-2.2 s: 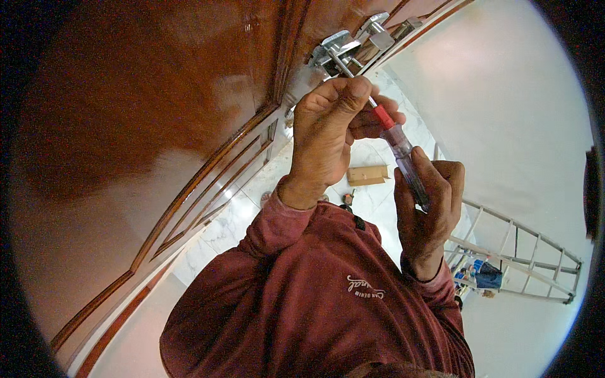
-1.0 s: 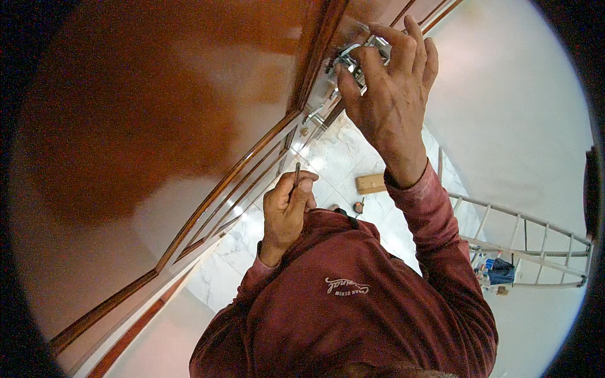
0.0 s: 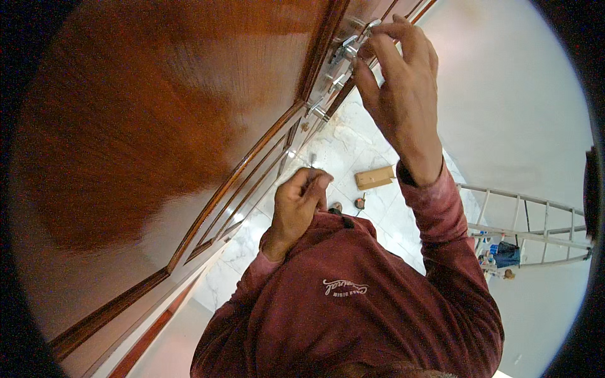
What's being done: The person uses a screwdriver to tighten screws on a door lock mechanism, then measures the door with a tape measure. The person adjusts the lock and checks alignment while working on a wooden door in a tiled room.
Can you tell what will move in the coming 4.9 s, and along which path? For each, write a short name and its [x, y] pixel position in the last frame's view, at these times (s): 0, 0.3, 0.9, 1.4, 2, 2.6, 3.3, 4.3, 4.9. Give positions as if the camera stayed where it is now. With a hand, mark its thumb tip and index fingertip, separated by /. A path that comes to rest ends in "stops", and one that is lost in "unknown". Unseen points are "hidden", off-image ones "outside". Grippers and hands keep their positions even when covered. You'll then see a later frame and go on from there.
screwdriver with clear handle and red collar: [311, 176] [324, 161] [301, 180] [309, 185] [311, 190] [315, 188] [308, 186] [314, 189] [315, 182]
left hand: [326, 179]/[330, 179] [326, 128]/[343, 135] [314, 171]/[309, 178] [329, 178]/[322, 180] [335, 193]/[329, 193] [339, 186]/[337, 188] [329, 177]/[322, 175] [333, 169]/[337, 171] [329, 161]/[331, 173]
right hand: [362, 64]/[369, 52] [344, 129]/[345, 113] [346, 68]/[351, 58] [351, 64]/[354, 51] [352, 55]/[360, 42] [344, 67]/[350, 60] [353, 64]/[357, 46] stops

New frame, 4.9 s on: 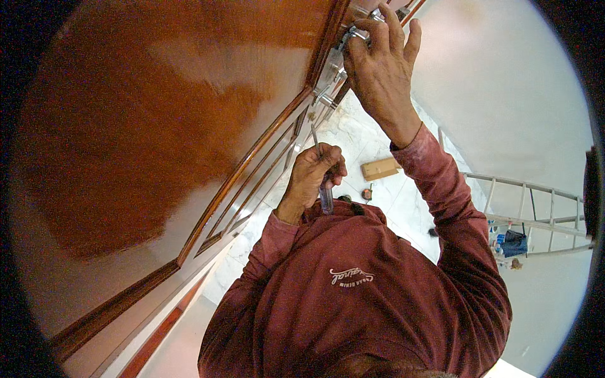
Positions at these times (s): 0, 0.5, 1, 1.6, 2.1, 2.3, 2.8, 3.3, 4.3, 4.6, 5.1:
screwdriver with clear handle and red collar: [322, 170] [331, 161] [335, 152] [366, 167] [391, 168] [385, 170] [404, 147] [423, 91] [387, 55] [387, 47] [393, 44]
left hand: [335, 149]/[337, 161] [344, 126]/[347, 142] [332, 116]/[343, 126] [376, 151]/[376, 158] [397, 159]/[393, 166] [386, 160]/[386, 168] [402, 138]/[402, 144] [422, 77]/[412, 78] [345, 51]/[315, 44] [354, 45]/[326, 38] [344, 55]/[318, 49]
right hand: [357, 52]/[360, 37] [351, 55]/[354, 41] [351, 92]/[358, 85] [382, 161]/[386, 155] [402, 166]/[401, 167] [397, 168]/[396, 170] [411, 146]/[407, 148] [441, 116]/[423, 97] [416, 68]/[399, 58] [417, 57]/[396, 49] [424, 49]/[400, 48]

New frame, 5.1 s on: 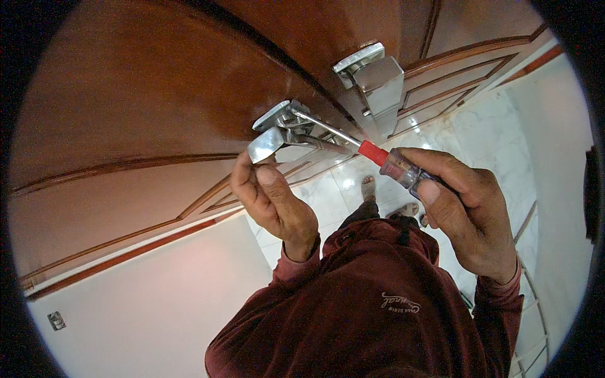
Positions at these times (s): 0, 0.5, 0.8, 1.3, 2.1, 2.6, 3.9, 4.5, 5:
screwdriver with clear handle and red collar: [372, 153] [368, 153] [372, 153] [365, 166] [359, 178] [369, 183] [374, 186] [379, 183] [377, 181]
left hand: [265, 170]/[256, 146] [267, 154]/[252, 141] [270, 158]/[254, 143] [268, 165]/[250, 143] [286, 204]/[292, 183] [320, 157]/[361, 154] [335, 162]/[375, 161] [338, 162]/[377, 148] [335, 162]/[374, 157]
right hand: [429, 184]/[405, 153] [423, 181]/[403, 157] [424, 181]/[402, 157] [423, 183]/[394, 178] [394, 220]/[385, 167] [430, 210]/[395, 218] [390, 244]/[409, 201] [406, 240]/[419, 206] [404, 234]/[428, 199]

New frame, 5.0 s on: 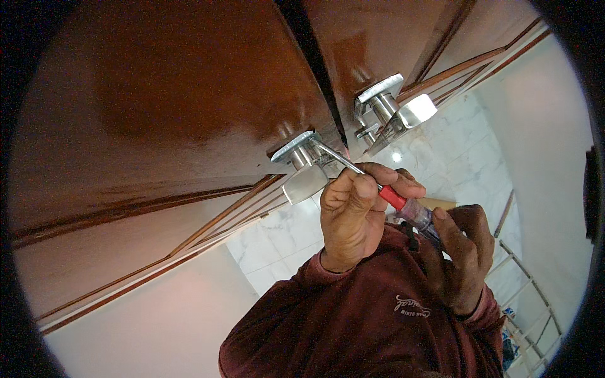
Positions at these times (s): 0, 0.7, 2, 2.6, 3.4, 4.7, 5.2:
screwdriver with clear handle and red collar: [390, 198] [387, 195] [368, 200] [355, 203] [364, 204] [374, 199] [370, 203]
left hand: [351, 184]/[387, 175] [350, 175]/[382, 170] [341, 185]/[367, 186] [337, 185]/[360, 183] [334, 183]/[368, 182] [359, 191]/[378, 193] [354, 200]/[376, 186]
right hand: [417, 242]/[439, 207] [424, 247]/[429, 216] [415, 206]/[384, 229] [373, 244]/[381, 207] [410, 242]/[388, 236] [408, 246]/[407, 205] [415, 240]/[395, 213]

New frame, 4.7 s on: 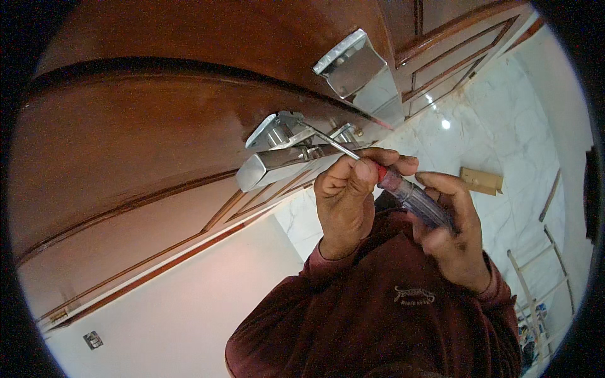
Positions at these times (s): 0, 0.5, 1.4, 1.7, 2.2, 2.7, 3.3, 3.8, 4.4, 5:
screwdriver with clear handle and red collar: [382, 175] [376, 179] [377, 177] [393, 194] [381, 179] [375, 187] [377, 186] [382, 190] [381, 190] [397, 187]
left hand: [360, 167]/[388, 167] [354, 177]/[385, 159] [348, 171]/[379, 150] [359, 192]/[403, 164] [347, 177]/[388, 157] [335, 187]/[379, 168] [340, 178]/[374, 169] [342, 182]/[383, 166] [342, 189]/[389, 163] [357, 185]/[396, 168]
right hand: [418, 232]/[424, 182] [425, 226]/[409, 191] [412, 213]/[420, 172] [431, 235]/[430, 199] [427, 223]/[425, 183] [436, 211]/[414, 197] [411, 257]/[441, 179] [421, 250]/[442, 195] [418, 256]/[444, 209] [427, 242]/[461, 208]

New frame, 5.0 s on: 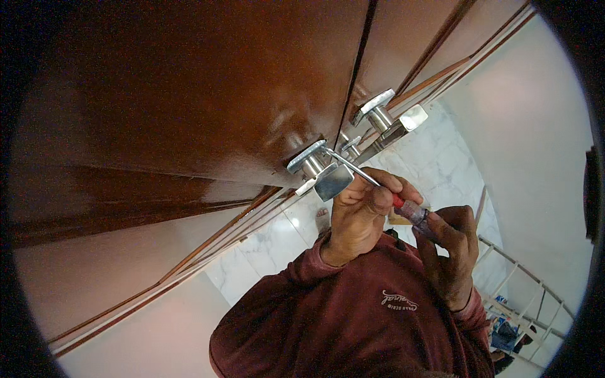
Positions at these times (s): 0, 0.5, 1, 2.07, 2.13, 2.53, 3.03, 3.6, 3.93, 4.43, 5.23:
screwdriver with clear handle and red collar: [395, 201] [384, 199] [367, 222] [296, 215] [292, 213] [295, 223] [303, 227] [307, 228] [309, 226] [311, 222] [311, 211]
left hand: [378, 199]/[397, 186] [372, 181]/[389, 167] [373, 228]/[378, 228] [326, 194]/[283, 170] [321, 190]/[275, 170] [318, 192]/[274, 179] [328, 210]/[300, 185] [333, 213]/[311, 187] [334, 211]/[314, 186] [335, 208]/[315, 185] [334, 192]/[321, 185]
right hand: [419, 238]/[436, 209] [379, 169]/[373, 156] [352, 146]/[350, 141] [350, 163]/[337, 150] [345, 155]/[331, 150] [322, 140]/[314, 148] [346, 141]/[331, 147] [340, 140]/[330, 147] [346, 138]/[330, 144] [348, 140]/[334, 143] [339, 143]/[332, 145]

